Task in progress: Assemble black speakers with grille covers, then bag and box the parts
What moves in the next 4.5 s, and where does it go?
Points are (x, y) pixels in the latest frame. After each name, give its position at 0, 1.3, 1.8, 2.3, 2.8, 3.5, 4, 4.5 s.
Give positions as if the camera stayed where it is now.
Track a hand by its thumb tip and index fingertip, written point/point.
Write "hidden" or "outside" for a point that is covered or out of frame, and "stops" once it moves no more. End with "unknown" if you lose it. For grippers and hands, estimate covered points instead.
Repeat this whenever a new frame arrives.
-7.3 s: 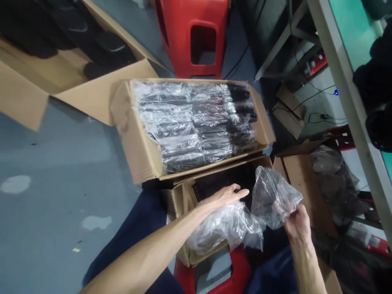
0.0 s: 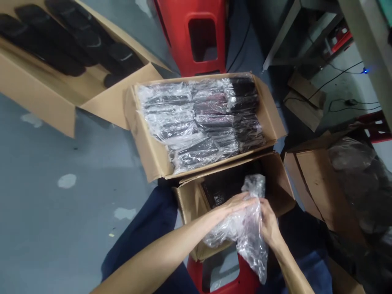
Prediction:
bunch of crumpled clear plastic bags: (240, 230) (227, 224) (235, 224) (237, 226) (231, 216) (226, 231) (220, 244) (230, 220)
clear plastic parts bag: (255, 189) (259, 189) (257, 189) (248, 191) (260, 191) (253, 192) (252, 198) (262, 187)
left hand: (255, 203)/(254, 205) (238, 201)/(236, 206) (246, 202)/(241, 208) (247, 195)/(240, 203) (244, 193)/(240, 197) unknown
right hand: (251, 214)/(248, 207) (274, 189)/(270, 190) (276, 185)/(273, 189) (258, 202)/(256, 201) (276, 188)/(274, 194) (275, 194)/(270, 191) (261, 199)/(258, 197) (271, 188)/(271, 191)

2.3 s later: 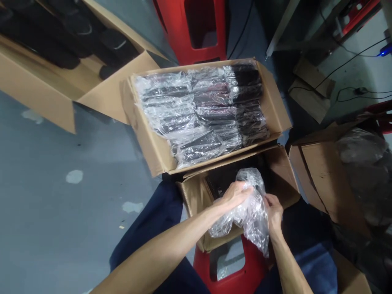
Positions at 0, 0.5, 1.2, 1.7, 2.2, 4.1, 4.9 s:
bunch of crumpled clear plastic bags: (242, 219) (237, 209) (231, 224) (226, 236) (235, 213) hidden (222, 227)
clear plastic parts bag: (252, 185) (265, 185) (258, 186) (257, 192) (267, 181) hidden hidden
clear plastic parts bag: hidden hidden hidden hidden hidden (256, 179) (271, 190)
right hand: (263, 195)/(261, 194) (282, 183)/(280, 188) (282, 188)/(276, 185) (266, 193)/(263, 191) (277, 182)/(276, 185) (268, 184)/(269, 186) (284, 187)/(286, 189)

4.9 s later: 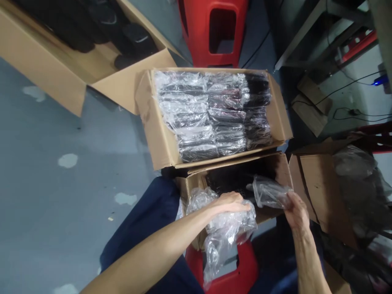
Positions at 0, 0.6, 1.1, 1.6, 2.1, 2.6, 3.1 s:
bunch of crumpled clear plastic bags: (222, 227) (226, 233) (225, 230) (210, 226) (214, 232) (225, 217) (235, 206)
clear plastic parts bag: (271, 194) (257, 198) (262, 205) (262, 199) (275, 191) (291, 186) hidden
left hand: (250, 208)/(237, 213) (257, 198)/(243, 206) (248, 203)/(240, 205) (251, 212)/(232, 211) (249, 212)/(237, 213) unknown
right hand: (283, 192)/(284, 194) (255, 231)/(250, 225) (276, 196)/(270, 203) (276, 195)/(275, 196) (291, 192)/(290, 193) (297, 200)/(297, 202) (257, 150)/(257, 155)

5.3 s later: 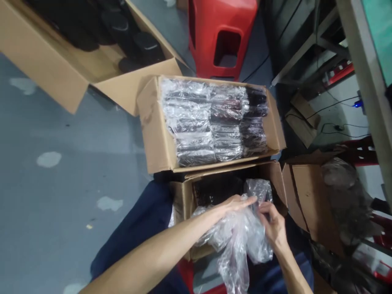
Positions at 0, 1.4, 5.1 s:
bunch of crumpled clear plastic bags: (236, 241) (218, 237) (230, 266)
clear plastic parts bag: (258, 196) (266, 203) hidden
left hand: (254, 201)/(239, 211) (248, 203)/(235, 209) (241, 232)/(234, 241)
right hand: (256, 214)/(255, 215) (280, 198)/(280, 204) (260, 236)/(260, 221)

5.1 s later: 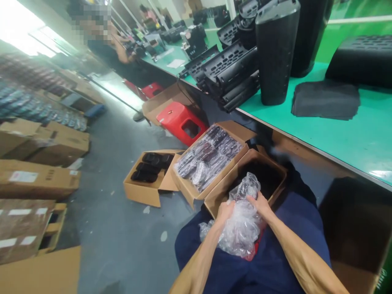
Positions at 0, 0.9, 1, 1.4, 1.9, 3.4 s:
bunch of crumpled clear plastic bags: (238, 225) (238, 237) (236, 239) (225, 228) (228, 229) (236, 231)
clear plastic parts bag: hidden hidden hidden (248, 196) (248, 193) (237, 179)
right hand: (248, 197)/(253, 189) (235, 222)/(235, 224) (233, 224)/(232, 226) (255, 192)/(256, 189) (253, 189)/(256, 192) (247, 177)/(251, 179)

